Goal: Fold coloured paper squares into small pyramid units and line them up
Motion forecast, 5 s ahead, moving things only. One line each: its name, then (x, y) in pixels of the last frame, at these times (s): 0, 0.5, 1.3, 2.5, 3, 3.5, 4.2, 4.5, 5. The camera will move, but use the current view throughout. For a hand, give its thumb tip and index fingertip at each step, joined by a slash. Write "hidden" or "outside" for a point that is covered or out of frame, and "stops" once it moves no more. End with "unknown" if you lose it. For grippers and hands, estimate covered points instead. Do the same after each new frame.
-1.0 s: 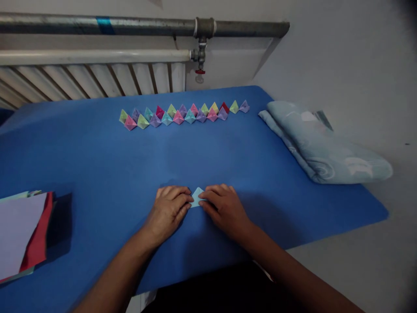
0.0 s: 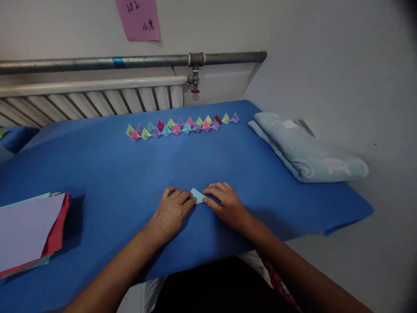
light blue folded paper: (197, 197) (198, 197) (201, 197) (216, 193) (221, 197) (221, 197) (214, 206) (209, 204) (203, 203)
left hand: (189, 202)/(197, 199) (189, 203)/(197, 199) (197, 199)/(198, 199) (212, 195)/(210, 195) (216, 196)/(214, 194) (215, 201)/(216, 196) (216, 196)/(211, 195) (208, 191)/(206, 197) (202, 190)/(198, 200)
right hand: (204, 195)/(200, 191) (209, 197)/(205, 189) (227, 197)/(222, 191) (224, 198)/(219, 194) (230, 195)/(224, 191) (232, 198)/(226, 198) (218, 202)/(217, 192) (211, 208)/(209, 196) (210, 208)/(206, 206)

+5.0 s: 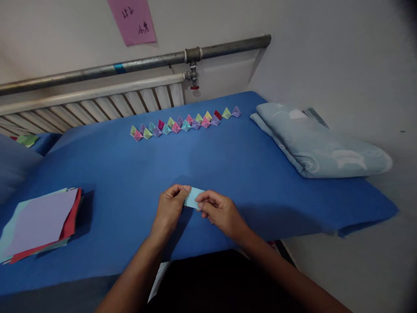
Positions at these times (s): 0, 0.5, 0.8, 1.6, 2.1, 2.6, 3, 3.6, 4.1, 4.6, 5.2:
left hand: (193, 186)/(190, 195) (181, 192)/(187, 188) (189, 206)/(200, 199) (195, 211)/(198, 202) (192, 209)/(192, 203) (190, 207)/(193, 203) (190, 204)/(191, 205) (190, 200)/(188, 204) (190, 200)/(190, 199) (193, 202)/(198, 201) (191, 199)/(193, 197)
right hand: (200, 203)/(197, 201) (200, 204)/(195, 203) (200, 206)/(195, 207) (205, 205)/(197, 203) (205, 204)/(198, 202) (204, 202)/(197, 203) (202, 198)/(200, 200) (201, 195)/(203, 199) (201, 195)/(203, 198) (205, 194)/(207, 195) (212, 189)/(211, 187)

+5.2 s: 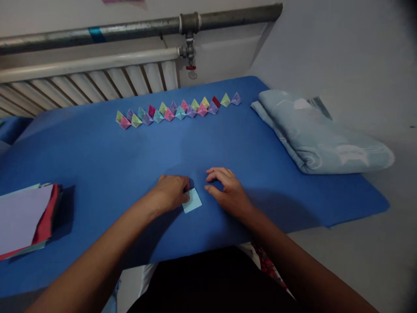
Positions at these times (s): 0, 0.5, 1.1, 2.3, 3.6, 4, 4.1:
light blue folded paper: (191, 201) (186, 187) (189, 196) (190, 203) stops
left hand: (185, 196)/(187, 192) (185, 191)/(173, 194) (181, 197)/(187, 199) (185, 208)/(191, 208) (186, 207)/(195, 205) stops
right hand: (207, 185)/(207, 183) (193, 193)/(193, 190) (196, 196)/(190, 195) (200, 207)/(191, 209) (201, 206)/(195, 205) (202, 205)/(198, 206) (201, 205)/(198, 205)

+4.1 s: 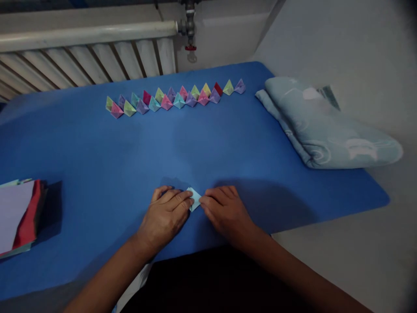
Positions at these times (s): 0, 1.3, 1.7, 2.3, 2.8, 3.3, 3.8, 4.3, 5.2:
light blue folded paper: (194, 199) (190, 195) (190, 195) (190, 194) (189, 195) (189, 195) (196, 196) (196, 196) (199, 188)
left hand: (188, 204)/(195, 201) (185, 194)/(181, 200) (185, 195)/(184, 196) (184, 209)/(196, 199) (180, 215)/(192, 200) (168, 216)/(181, 201) (191, 199)/(193, 193) (190, 197)/(195, 192) (194, 193)/(196, 185)
right hand: (203, 202)/(200, 202) (199, 194)/(201, 197) (199, 193)/(202, 199) (203, 193)/(206, 195) (202, 213)/(193, 200) (202, 211)/(194, 198) (208, 202)/(198, 194) (216, 196)/(206, 191) (202, 192)/(195, 176)

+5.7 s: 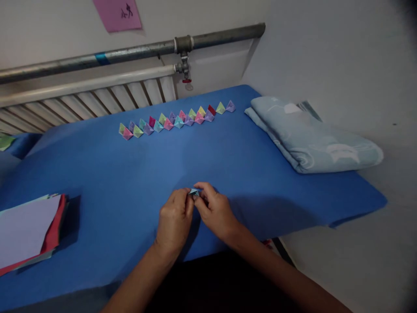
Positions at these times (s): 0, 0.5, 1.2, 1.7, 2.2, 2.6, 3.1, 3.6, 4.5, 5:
light blue folded paper: (195, 192) (191, 195) (191, 201) (195, 204) (193, 206) stops
left hand: (190, 195)/(193, 192) (189, 194)/(190, 190) (194, 204)/(189, 196) (196, 209)/(192, 221) (193, 206)/(191, 216) (188, 202)/(186, 214) (185, 205)/(185, 207) (188, 217)/(192, 210) (188, 215)/(191, 210) (188, 211)/(189, 208)
right hand: (196, 195)/(191, 187) (198, 194)/(190, 193) (192, 194)/(191, 200) (194, 193)/(199, 205) (191, 201)/(200, 210) (195, 206)/(191, 204) (198, 214)/(190, 207) (200, 214)/(195, 210) (201, 211)/(197, 212) (200, 207)/(199, 213)

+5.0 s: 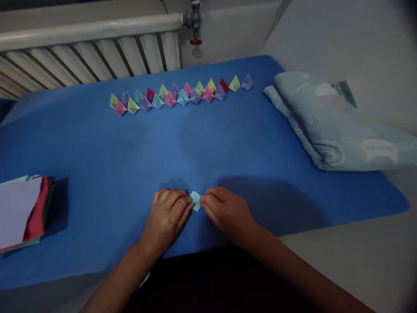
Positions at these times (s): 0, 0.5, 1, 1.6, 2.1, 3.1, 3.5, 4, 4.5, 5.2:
light blue folded paper: (195, 201) (196, 200) (195, 201) (195, 201) (193, 201) (196, 200) (198, 204) (193, 205) (200, 192) (199, 194)
left hand: (191, 203)/(192, 200) (191, 199)/(189, 202) (191, 197)/(187, 202) (187, 195)/(183, 198) (187, 196)/(174, 198) (185, 215)/(194, 197) (194, 195)/(193, 204) (188, 200)/(192, 200) (198, 199)/(189, 193) (194, 194)/(196, 197)
right hand: (204, 200)/(203, 205) (202, 196)/(202, 201) (202, 194)/(203, 199) (197, 197)/(202, 199) (196, 196)/(202, 197) (205, 194)/(205, 196) (210, 193)/(211, 192) (218, 192)/(217, 193) (203, 197)/(205, 203) (204, 195)/(201, 196)

